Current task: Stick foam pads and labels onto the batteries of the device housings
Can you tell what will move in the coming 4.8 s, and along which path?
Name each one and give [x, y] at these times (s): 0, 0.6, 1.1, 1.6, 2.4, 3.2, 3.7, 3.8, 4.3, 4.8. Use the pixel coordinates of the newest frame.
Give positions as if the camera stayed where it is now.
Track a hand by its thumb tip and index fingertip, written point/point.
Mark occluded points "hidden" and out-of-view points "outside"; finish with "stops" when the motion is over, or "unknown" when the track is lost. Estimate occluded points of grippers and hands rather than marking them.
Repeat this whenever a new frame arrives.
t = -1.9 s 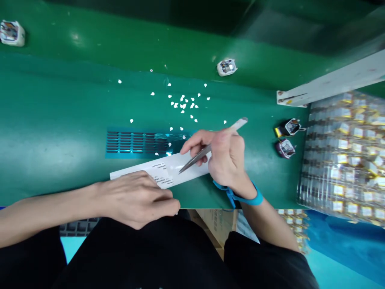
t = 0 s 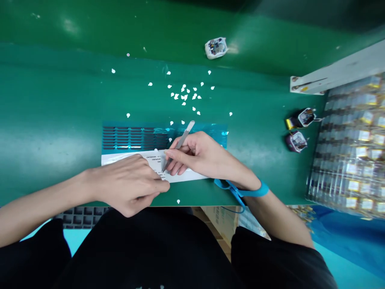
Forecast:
white device housing with yellow battery: hidden [154, 165] [162, 159] [162, 160] [162, 161] [163, 159] [148, 127] [152, 133] [158, 147] [153, 140]
metal tweezers: [180, 144] [224, 118] [204, 131] [204, 130] [211, 135] [216, 141] [199, 128] [197, 127] [195, 151] [210, 152]
small white label: hidden [174, 150] [160, 157] hidden hidden hidden hidden hidden hidden hidden
left hand: [151, 186]/[145, 194] [163, 172]/[166, 175] [169, 169]/[169, 155] [167, 170]/[167, 158] [156, 158]/[168, 151] [156, 157]/[166, 152] [147, 120]/[150, 122] [149, 130]/[155, 129] [152, 141]/[159, 146] unknown
right hand: [157, 157]/[166, 168] [204, 112]/[194, 135] [180, 129]/[176, 146] [177, 130]/[177, 146] [180, 136]/[175, 148] [180, 143]/[174, 154] [176, 131]/[173, 146] [174, 132]/[173, 147] [180, 139]/[165, 136] [187, 137]/[171, 127]

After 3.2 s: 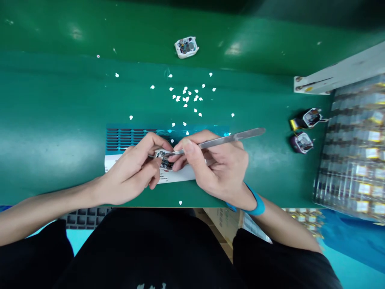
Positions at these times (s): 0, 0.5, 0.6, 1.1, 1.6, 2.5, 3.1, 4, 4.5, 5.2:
white device housing with yellow battery: [165, 160] [150, 129] [154, 135] [160, 148] [155, 141] [142, 124] [143, 128] [148, 124] [84, 43] [71, 32]
white device housing without battery: [186, 47] [186, 47] [186, 47] [186, 47] [186, 47] [186, 47] [186, 47] [186, 47] [186, 47] [125, 36]
metal tweezers: [217, 142] [200, 129] [198, 129] [197, 152] [210, 153] [190, 179] [186, 184] [195, 179] [198, 177] [191, 173]
black foam strip: hidden hidden hidden hidden [168, 114] [149, 137] hidden hidden hidden hidden
left hand: [158, 158]/[168, 154] [149, 123]/[152, 124] [151, 132]/[156, 131] [154, 143]/[161, 148] unknown
right hand: [182, 144]/[175, 155] [177, 132]/[175, 147] [175, 134]/[175, 148] [181, 140]/[167, 138] [188, 138]/[172, 129] [167, 158]/[156, 153] [167, 164]/[151, 157] [171, 158]/[153, 154] [175, 155]/[164, 150] [169, 155]/[159, 148]

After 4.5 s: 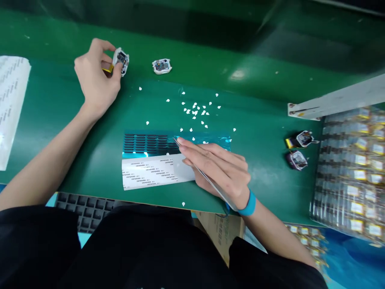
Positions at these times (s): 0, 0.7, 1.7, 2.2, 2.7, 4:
white device housing with yellow battery: [120, 62] [70, 40] stops
white device housing without battery: [162, 66] [162, 66] [268, 114] hidden hidden hidden
metal tweezers: [205, 175] [198, 171] hidden hidden hidden [215, 113]
blue film sheet of black foam strips: [171, 144] [171, 144] [171, 144] [171, 144] [171, 144] [181, 146]
left hand: [123, 66]/[114, 50] [161, 74]/[157, 68] unknown
right hand: [185, 156]/[178, 149] [180, 155]/[174, 147] [226, 107]/[226, 112] unknown

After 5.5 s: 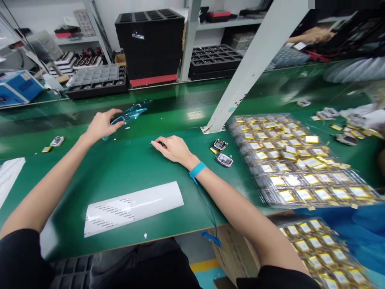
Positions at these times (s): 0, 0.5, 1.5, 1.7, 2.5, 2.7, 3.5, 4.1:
metal tweezers: [161, 144] [160, 144] [158, 143] [157, 142] [148, 92] [145, 104] [150, 100] [146, 110]
blue film sheet of black foam strips: [128, 115] [130, 107] [137, 98] [140, 108] [130, 121] [131, 116] [128, 120] [126, 126]
left hand: [123, 121]/[121, 112] [119, 118]/[122, 103] [130, 107]/[127, 108] [131, 109]/[129, 111] [136, 123]/[137, 124] stops
right hand: [151, 142]/[156, 146] [150, 142]/[156, 146] [150, 143]/[156, 146] [153, 140]/[157, 145] [152, 106]/[153, 106] [144, 115]/[150, 113] [148, 117]/[153, 114] [150, 111]/[151, 114]

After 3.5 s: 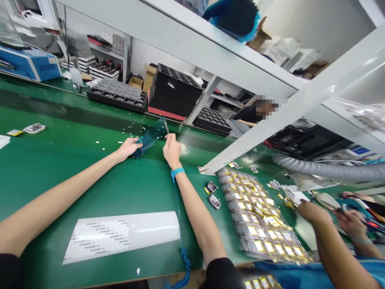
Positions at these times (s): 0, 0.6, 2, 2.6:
metal tweezers: [167, 128] [161, 135] [156, 137] [154, 138]
blue film sheet of black foam strips: [148, 139] [145, 144] [134, 141] [131, 135]
left hand: [145, 142]/[144, 142] [145, 142]/[144, 143] [133, 138]/[130, 138] [125, 137]/[120, 134]
right hand: [160, 141]/[163, 140] [164, 137]/[162, 139] [152, 142]/[156, 144] [151, 145]/[155, 144]

